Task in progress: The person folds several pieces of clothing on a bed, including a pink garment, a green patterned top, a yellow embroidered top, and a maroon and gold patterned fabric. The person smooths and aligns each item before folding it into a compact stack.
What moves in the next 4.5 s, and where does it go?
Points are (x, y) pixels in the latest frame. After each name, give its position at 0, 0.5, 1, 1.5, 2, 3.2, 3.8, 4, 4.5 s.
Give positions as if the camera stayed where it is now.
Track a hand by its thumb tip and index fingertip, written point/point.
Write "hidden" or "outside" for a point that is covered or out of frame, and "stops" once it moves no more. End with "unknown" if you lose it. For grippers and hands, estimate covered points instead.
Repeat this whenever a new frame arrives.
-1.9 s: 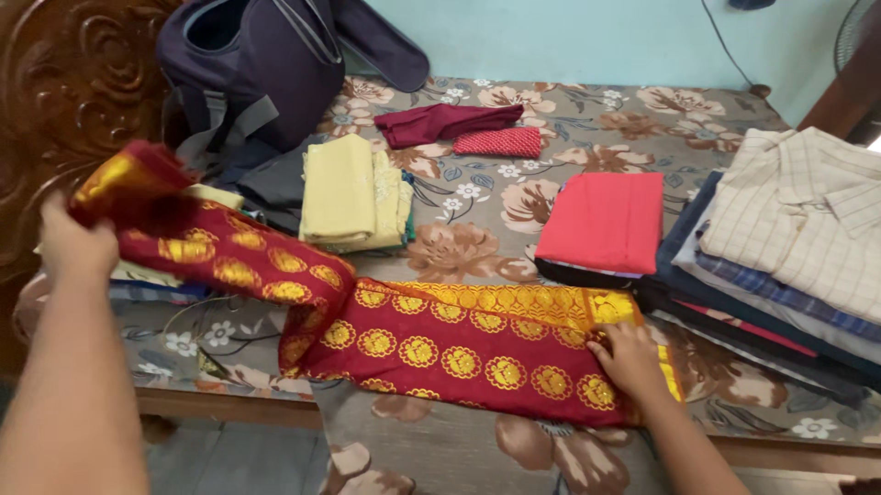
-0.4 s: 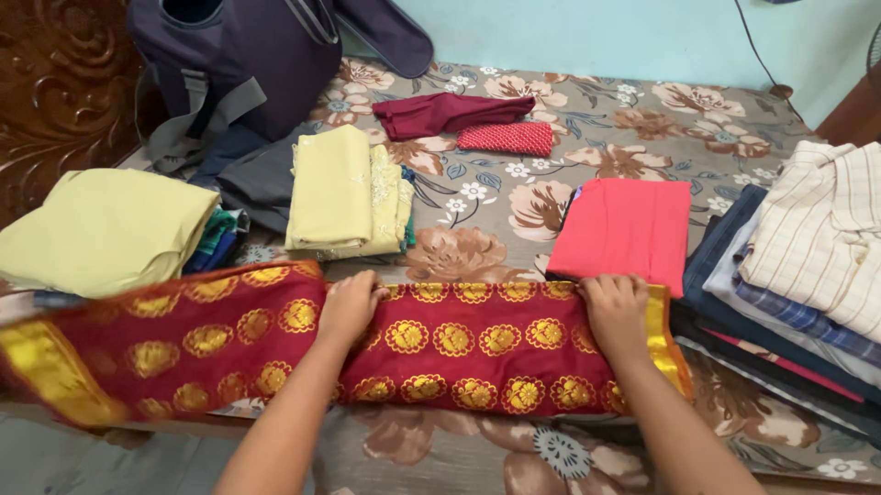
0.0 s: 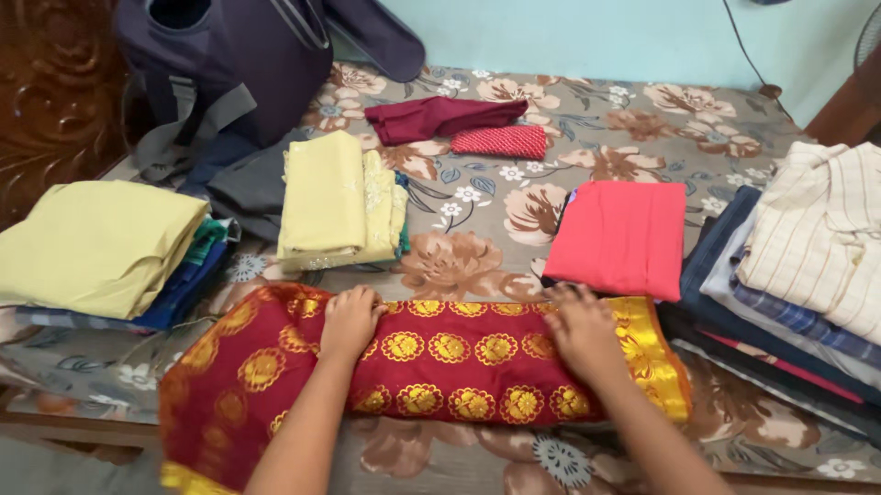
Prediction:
maroon and gold patterned fabric: (379, 357) (384, 357) (387, 357) (396, 355) (391, 352) (430, 277) (395, 304) (392, 307) (403, 170)
left hand: (385, 309)/(373, 301) (384, 306)/(372, 301) (383, 303)/(369, 295) (389, 303)/(379, 295) (393, 302)/(372, 297) (406, 269)/(386, 273) (340, 325)/(309, 328) (326, 330)/(310, 329) outside
right hand: (549, 322)/(552, 297) (604, 338)/(621, 312) (491, 346)/(500, 316) (627, 356)/(663, 333) (629, 329)/(630, 322) (620, 118)/(656, 67) (423, 352)/(415, 361) (388, 366)/(384, 356) outside

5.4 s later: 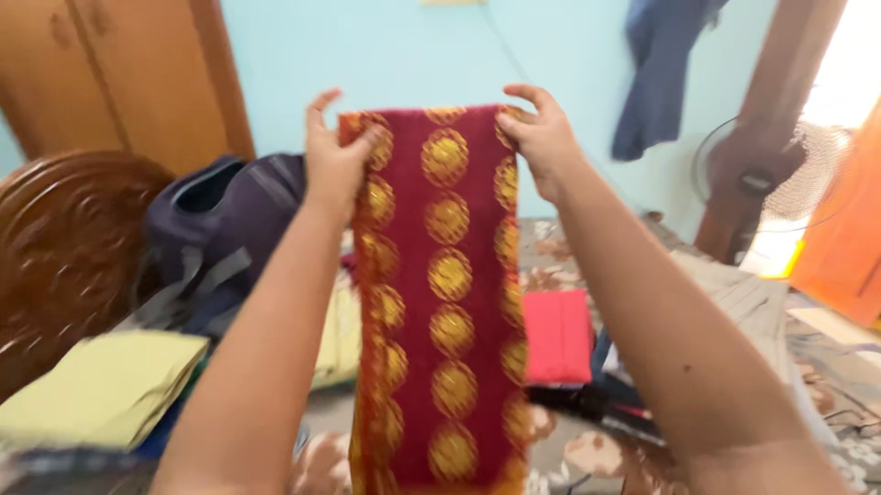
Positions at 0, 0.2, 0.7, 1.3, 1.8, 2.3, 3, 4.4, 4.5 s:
maroon and gold patterned fabric: (443, 296) (440, 204) (448, 444) (434, 443) (443, 453) (450, 445) (427, 421) (444, 430) (441, 431)
left hand: (379, 129)/(340, 88) (377, 86)/(319, 26) outside (392, 434)/(380, 428) (400, 481)/(390, 490) (415, 372)/(406, 374) (381, 355)/(381, 357) (403, 360)/(393, 363) (401, 361)/(399, 368)
right hand: (502, 117)/(506, 88) (522, 79)/(525, 43) outside (463, 424)/(486, 400) (488, 483)/(494, 442) (487, 396)/(488, 380) (450, 361)/(453, 342) (456, 346)/(466, 346) (451, 348)/(449, 357)

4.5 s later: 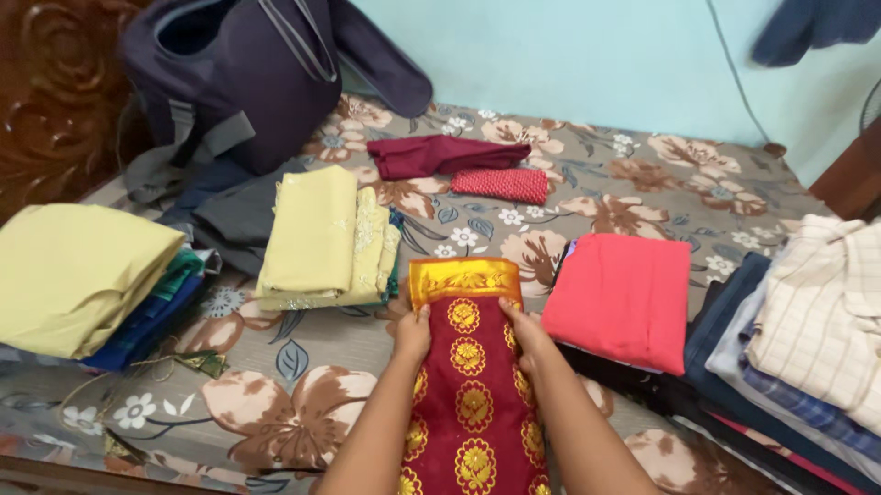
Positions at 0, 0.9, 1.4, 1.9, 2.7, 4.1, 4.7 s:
maroon and gold patterned fabric: (471, 392) (514, 343) (480, 476) (455, 351) (457, 353) (458, 349) (467, 273)
left hand: (430, 301)/(426, 305) (441, 394)/(450, 352) outside (423, 352)/(422, 342) (454, 353)/(445, 322) (442, 360)/(412, 313) (451, 284)/(436, 245)
right hand: (498, 300)/(492, 306) (629, 328)/(576, 322) outside (499, 335)/(495, 333) (457, 354)/(461, 321) (475, 379)/(504, 336) (475, 295)/(502, 267)

